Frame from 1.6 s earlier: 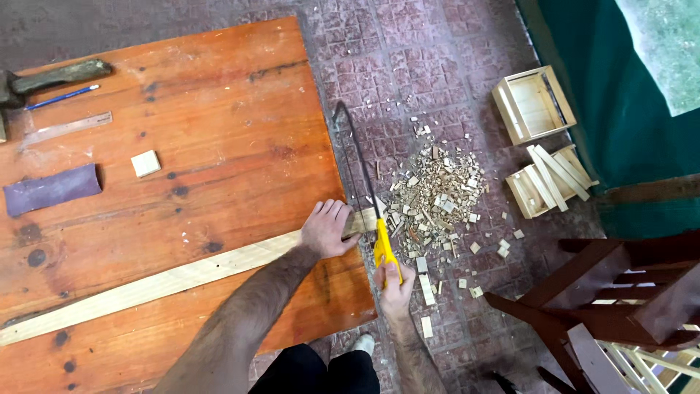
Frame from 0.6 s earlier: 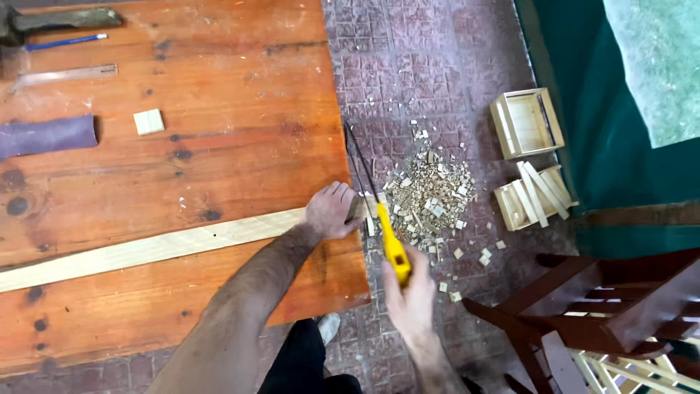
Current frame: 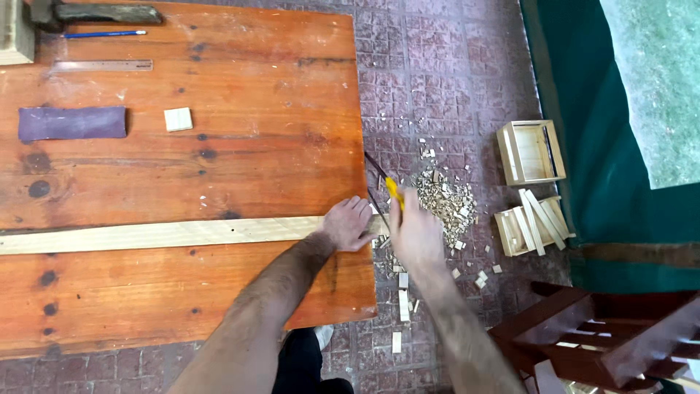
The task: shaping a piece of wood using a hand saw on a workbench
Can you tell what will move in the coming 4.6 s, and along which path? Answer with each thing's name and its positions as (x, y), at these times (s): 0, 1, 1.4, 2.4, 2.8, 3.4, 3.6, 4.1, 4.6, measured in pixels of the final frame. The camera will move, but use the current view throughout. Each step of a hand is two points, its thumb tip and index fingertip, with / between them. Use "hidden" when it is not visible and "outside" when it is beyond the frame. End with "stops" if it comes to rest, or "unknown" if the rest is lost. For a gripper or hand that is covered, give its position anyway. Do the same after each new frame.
yellow-handled hacksaw: (389, 186) (392, 177) (391, 180) (399, 197) (406, 196) (409, 197) (391, 185) (401, 188) (411, 198)
right hand: (395, 204)/(397, 200) (391, 185)/(392, 185) (390, 200)/(390, 191) (403, 221)/(408, 211) (400, 219)/(403, 211) (407, 226)/(403, 218) (392, 206)/(396, 198) (409, 205)/(411, 199) (417, 210)/(413, 204)

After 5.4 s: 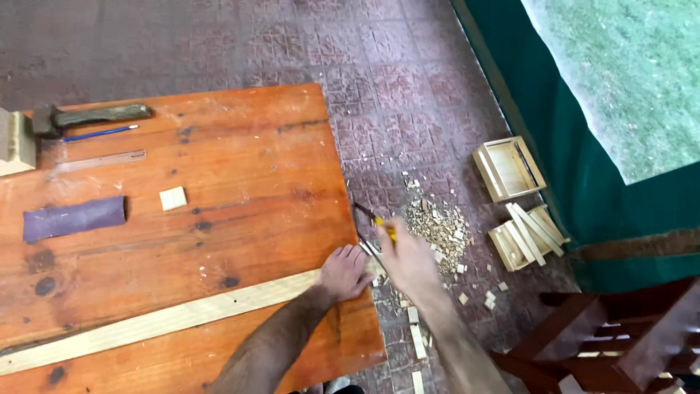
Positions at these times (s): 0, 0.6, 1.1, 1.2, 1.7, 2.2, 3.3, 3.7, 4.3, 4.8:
yellow-handled hacksaw: (378, 222) (398, 237) (390, 237) (378, 226) (380, 230) (386, 238) (409, 262) (421, 270) (417, 280) (396, 263)
long pale wooden slat: (194, 313) (198, 312) (197, 311) (196, 309) (195, 310) (195, 306) (199, 321) (198, 325) stops
left hand: (373, 277)/(360, 259) (376, 276)/(362, 261) (376, 277)/(363, 263) (376, 277)/(364, 262) (373, 281)/(363, 261) (376, 278)/(365, 259) (378, 275)/(362, 259) (377, 281)/(362, 263) (336, 267)/(327, 267) (358, 302)/(346, 282)
right hand: (378, 234)/(380, 233) (405, 252)/(409, 249) (401, 261)/(399, 260) (386, 246)/(389, 244) (381, 256)/(386, 251) (388, 265)/(394, 257) (422, 295)/(421, 285) (444, 291)/(439, 282) (438, 304)/(433, 295) (405, 284)/(408, 277)

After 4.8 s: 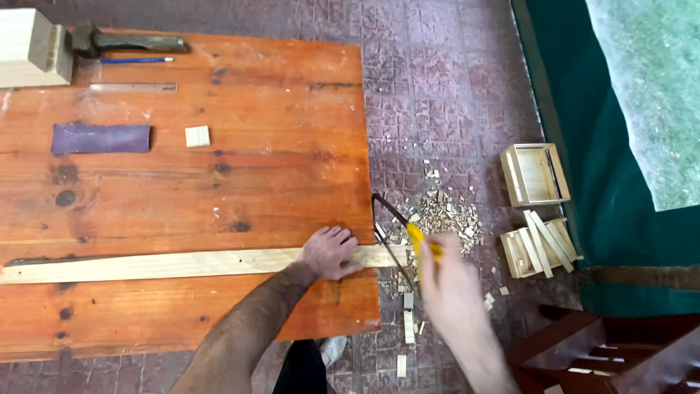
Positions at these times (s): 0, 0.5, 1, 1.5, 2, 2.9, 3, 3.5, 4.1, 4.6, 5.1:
yellow-handled hacksaw: (410, 229) (419, 240) (413, 240) (398, 230) (395, 225) (396, 222) (404, 228) (416, 240) (407, 236) (398, 225) (401, 225)
right hand: (416, 250)/(420, 245) (437, 261)/(437, 257) (425, 263)/(425, 262) (410, 260)/(410, 254) (410, 257)/(413, 248) (394, 251)/(397, 241) (405, 251)/(406, 243) (428, 266)/(426, 256) (423, 268)/(422, 264) (406, 259)/(408, 248) (411, 257)/(413, 247)

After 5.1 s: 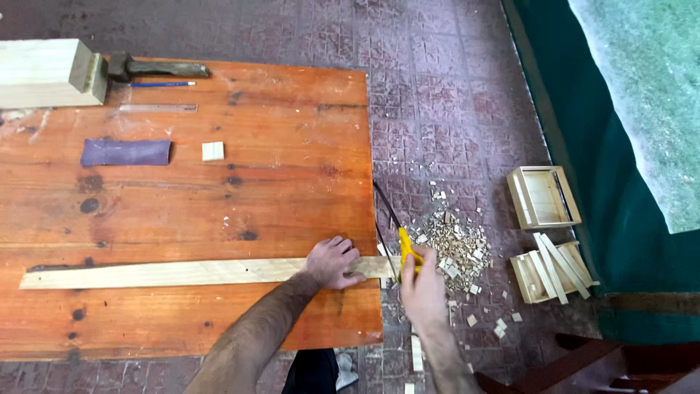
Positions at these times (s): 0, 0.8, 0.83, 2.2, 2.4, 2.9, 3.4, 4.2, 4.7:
right hand: (411, 264)/(413, 255) (416, 267)/(417, 258) (415, 263)/(416, 255) (409, 255)/(409, 248) (414, 268)/(415, 262) (397, 253)/(401, 244) (397, 243)/(398, 239) (392, 243)/(397, 237) (401, 240)/(403, 233)

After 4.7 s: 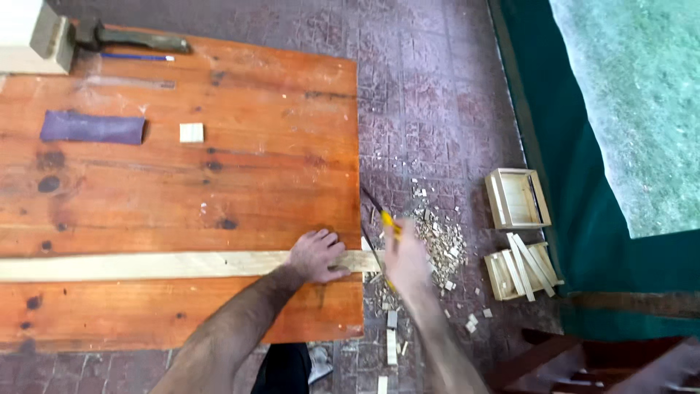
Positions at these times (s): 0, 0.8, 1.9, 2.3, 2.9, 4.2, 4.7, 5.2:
yellow-handled hacksaw: (385, 218) (384, 215) (411, 240) (405, 241) (446, 228) (462, 286) (450, 275) (399, 265)
left hand: (350, 270)/(339, 249) (351, 270)/(337, 249) (351, 269)/(339, 249) (352, 272)/(339, 251) (352, 269)/(341, 248) (335, 264)/(343, 259) (357, 273)/(352, 250) (370, 278)/(370, 249)
right hand: (388, 230)/(389, 224) (392, 238)/(394, 228) (426, 259)/(422, 250) (416, 256)/(415, 248) (448, 259)/(462, 244) (464, 324)/(455, 335) (456, 322)/(446, 327) (401, 314)/(396, 328)

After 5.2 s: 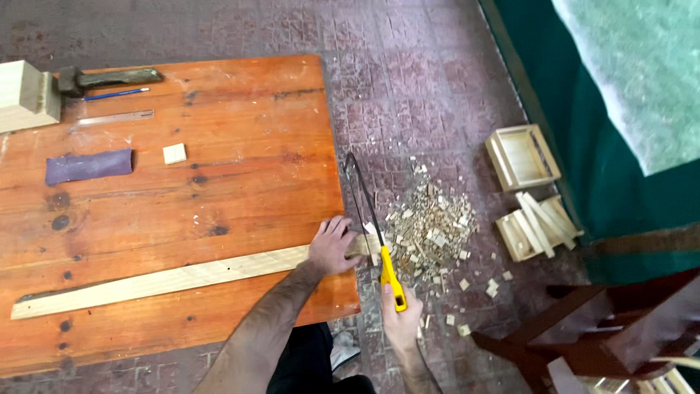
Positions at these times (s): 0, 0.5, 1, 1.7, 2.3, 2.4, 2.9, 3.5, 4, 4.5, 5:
yellow-handled hacksaw: (381, 243) (377, 232) (385, 279) (377, 252) (370, 226) (365, 210) (358, 227) (363, 211) (361, 213) (369, 208) (369, 211)
right hand: (389, 287)/(387, 301) (375, 277)/(375, 295) (385, 327)/(394, 351) (378, 301)/(388, 299) (370, 262)/(372, 276) (361, 245)/(366, 257) (358, 255)/(363, 269) (362, 240)/(358, 251) (361, 246)/(359, 257) (364, 250)/(365, 265) (366, 251)/(364, 259)

